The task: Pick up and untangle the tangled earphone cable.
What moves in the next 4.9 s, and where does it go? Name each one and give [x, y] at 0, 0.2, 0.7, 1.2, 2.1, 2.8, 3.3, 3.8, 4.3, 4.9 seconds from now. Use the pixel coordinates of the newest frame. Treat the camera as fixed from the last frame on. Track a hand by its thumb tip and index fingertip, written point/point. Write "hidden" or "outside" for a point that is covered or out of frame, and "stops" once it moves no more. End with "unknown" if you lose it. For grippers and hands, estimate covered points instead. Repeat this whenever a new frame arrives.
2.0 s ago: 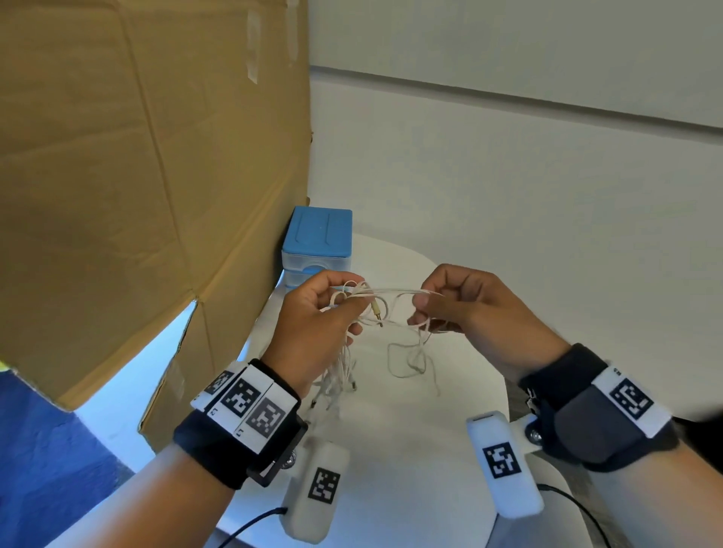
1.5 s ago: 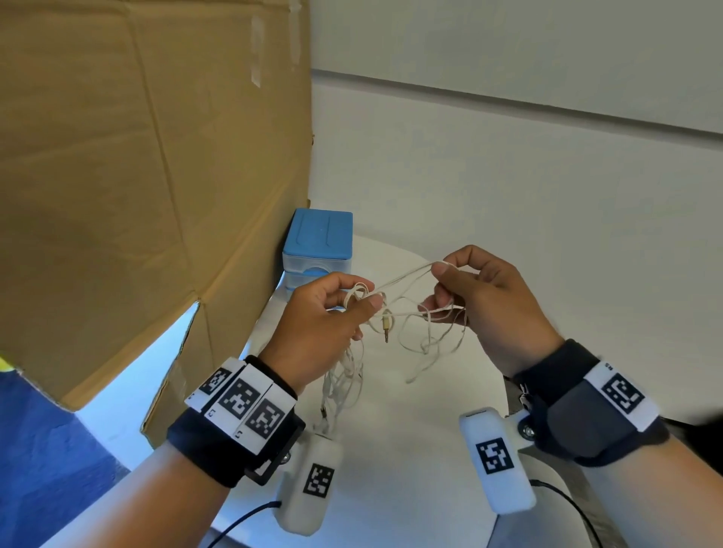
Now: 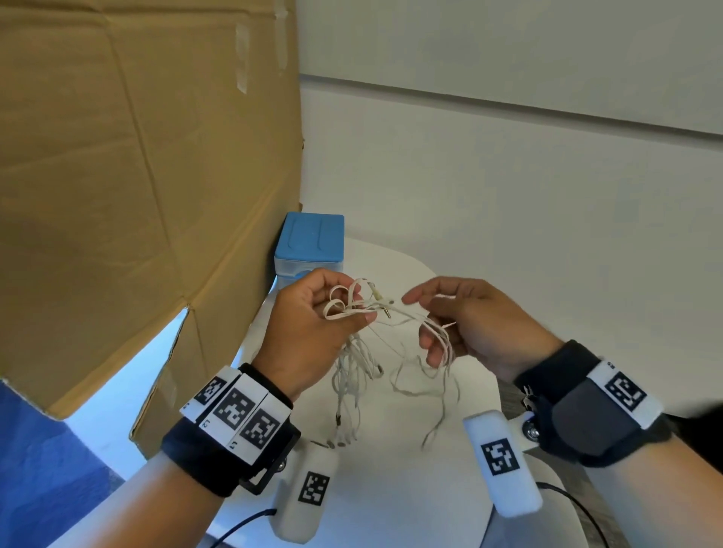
white earphone cable: [427, 350] [417, 369] [427, 312] [445, 281] [402, 228] [355, 330] [346, 331] [365, 327] [401, 296] [394, 303]
tangled bunch of white earphones: [351, 367] [350, 370] [337, 372] [344, 399] [330, 405] [314, 360] [316, 363] [317, 375] [347, 370] [317, 367]
left hand: [374, 315]/[359, 292] [377, 316]/[362, 297] [340, 315]/[322, 316] [328, 359]/[337, 367] [315, 353]/[332, 357] [325, 300]/[337, 296] [330, 300]/[343, 296] [341, 323]/[357, 298] [367, 349]/[344, 339] [344, 337]/[321, 341]
right hand: [423, 298]/[404, 306] [385, 328]/[385, 346] [471, 252]/[467, 258] [519, 145]/[526, 151] outside [368, 372]/[362, 325] [330, 299]/[339, 301] [353, 286]/[350, 297] [440, 214]/[434, 220] [442, 208]/[439, 218]

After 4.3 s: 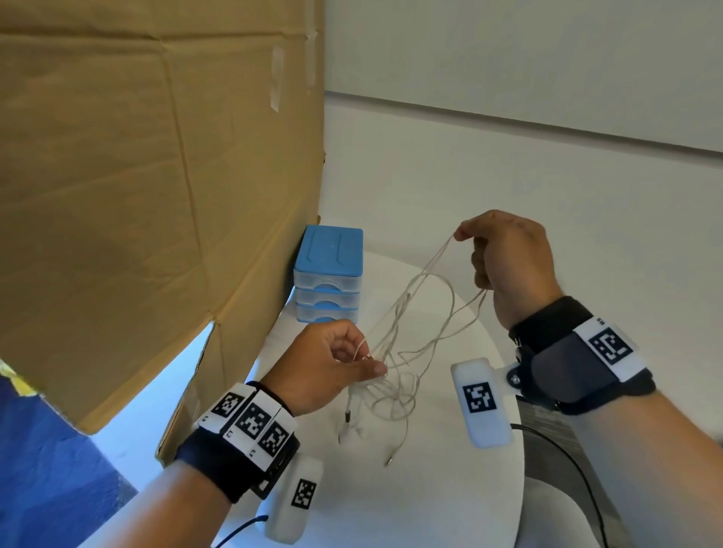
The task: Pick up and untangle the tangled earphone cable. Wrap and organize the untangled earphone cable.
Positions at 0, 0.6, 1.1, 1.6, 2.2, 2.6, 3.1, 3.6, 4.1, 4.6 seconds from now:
white earphone cable: [427, 316] [418, 323] [434, 319] [411, 326] [430, 317] [436, 284] [469, 227] [442, 234] [437, 272] [425, 306]
tangled bunch of white earphones: [378, 395] [346, 389] [363, 394] [336, 394] [378, 426] [384, 422] [349, 408] [369, 367] stops
left hand: [391, 369]/[367, 358] [365, 355]/[342, 359] [378, 371]/[360, 363] [324, 350]/[337, 347] [405, 394]/[388, 340] [365, 376]/[376, 381] [318, 358]/[318, 359] [382, 354]/[365, 333] [384, 368]/[378, 364] [388, 315]/[389, 322]
right hand: [469, 234]/[464, 241] [471, 229]/[469, 239] [500, 186]/[498, 210] [455, 219]/[455, 243] [439, 137]/[435, 164] [483, 27]/[473, 67] outside [485, 97]/[483, 109] [455, 182]/[453, 195] [391, 328]/[394, 343]

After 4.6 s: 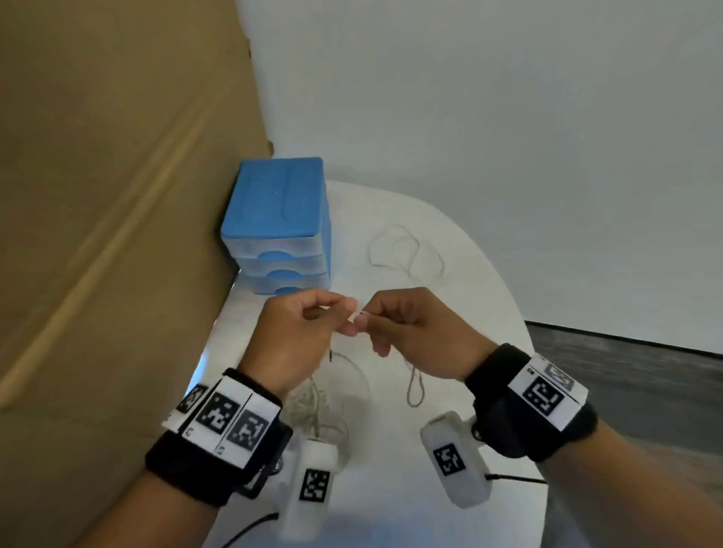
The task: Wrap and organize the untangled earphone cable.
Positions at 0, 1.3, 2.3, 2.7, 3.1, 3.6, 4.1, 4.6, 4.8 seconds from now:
white earphone cable: [407, 277] [428, 326] [480, 493] [460, 488] [470, 521] [463, 514] [416, 440] [451, 451] [435, 455]
left hand: [352, 297]/[354, 305] [414, 411]/[435, 423] [475, 503]/outside [462, 462]/[483, 494] [476, 482]/[496, 547] [457, 445]/[467, 488] [413, 393]/[443, 409] [439, 423]/[502, 449] [407, 396]/[457, 414]
right hand: [357, 316]/[365, 335] [465, 467]/[463, 487] [511, 484]/[511, 536] outside [523, 510]/[495, 524] [507, 524]/outside outside [458, 535]/outside outside

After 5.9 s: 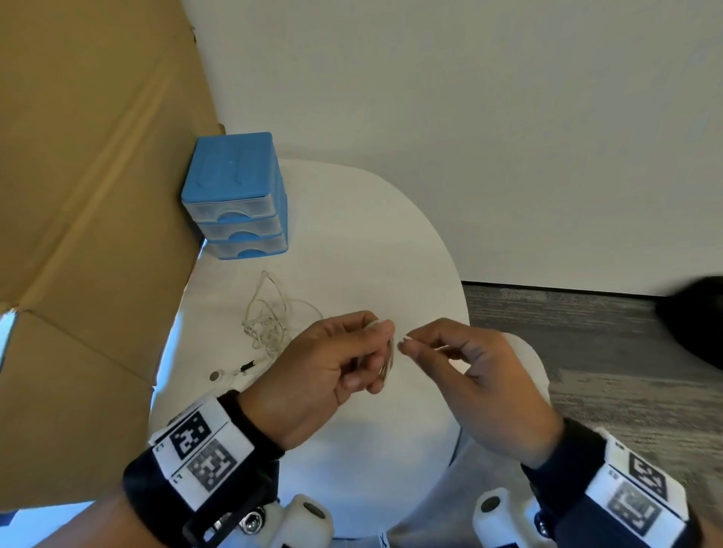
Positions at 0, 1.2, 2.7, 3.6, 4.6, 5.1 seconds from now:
white earphone cable: [389, 353] [387, 366] [392, 385] [399, 383] [381, 366] [357, 337]
left hand: [392, 327]/[376, 361] [390, 331]/[377, 361] [404, 348]/[391, 379] [408, 355]/[409, 384] [379, 328]/[381, 366] [348, 296]/[348, 330]
right hand: [408, 342]/[405, 356] [397, 360]/[404, 354] [410, 365]/[396, 368] [393, 383]/[393, 390] [404, 377]/[389, 360] [355, 348]/[344, 344]

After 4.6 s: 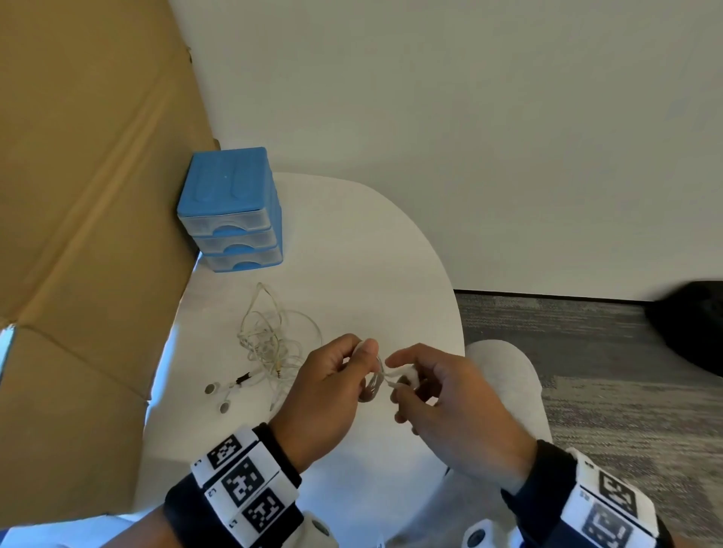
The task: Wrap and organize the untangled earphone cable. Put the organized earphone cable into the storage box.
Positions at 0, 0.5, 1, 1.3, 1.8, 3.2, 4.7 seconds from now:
white earphone cable: [375, 375] [342, 349] [331, 301] [333, 284] [326, 284] stops
tangled bunch of white earphones: [269, 345] [269, 345] [269, 345] [269, 345] [265, 345] [231, 356] [225, 338]
left hand: [372, 337]/[375, 375] [342, 306]/[342, 339] [298, 291]/[302, 301] [295, 296]/[297, 303] [270, 287]/[264, 297] [266, 258]/[277, 265] [217, 252]/[230, 260]
right hand: [398, 385]/[383, 369] [349, 357]/[338, 353] [352, 297]/[349, 308] [345, 279]/[348, 278] [337, 266]/[338, 267] [276, 298]/[264, 317] [238, 262]/[264, 256]

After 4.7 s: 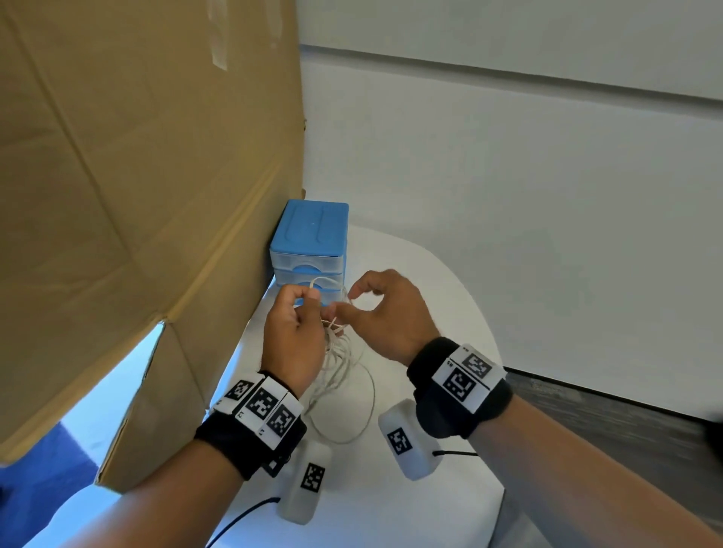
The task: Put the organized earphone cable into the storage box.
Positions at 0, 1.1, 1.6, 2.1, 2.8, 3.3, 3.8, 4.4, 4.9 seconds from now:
tangled bunch of white earphones: [336, 367] [346, 365] [353, 367] [342, 374] [338, 363] [333, 370] [348, 370] [346, 371] [396, 314]
left hand: [311, 289]/[319, 298] [334, 291]/[346, 299] [351, 300]/[358, 313] [344, 299]/[350, 322] [328, 297]/[337, 317] [329, 305]/[339, 322] [349, 296]/[360, 310] [339, 294]/[355, 306] [333, 304]/[344, 315]
right hand: [329, 301]/[350, 300] [340, 291]/[343, 302] [362, 285]/[366, 299] [353, 287]/[348, 298] [366, 272]/[365, 292] [384, 262]/[383, 269] [366, 289]/[348, 279] [354, 303]/[352, 304] [418, 175]/[417, 177]

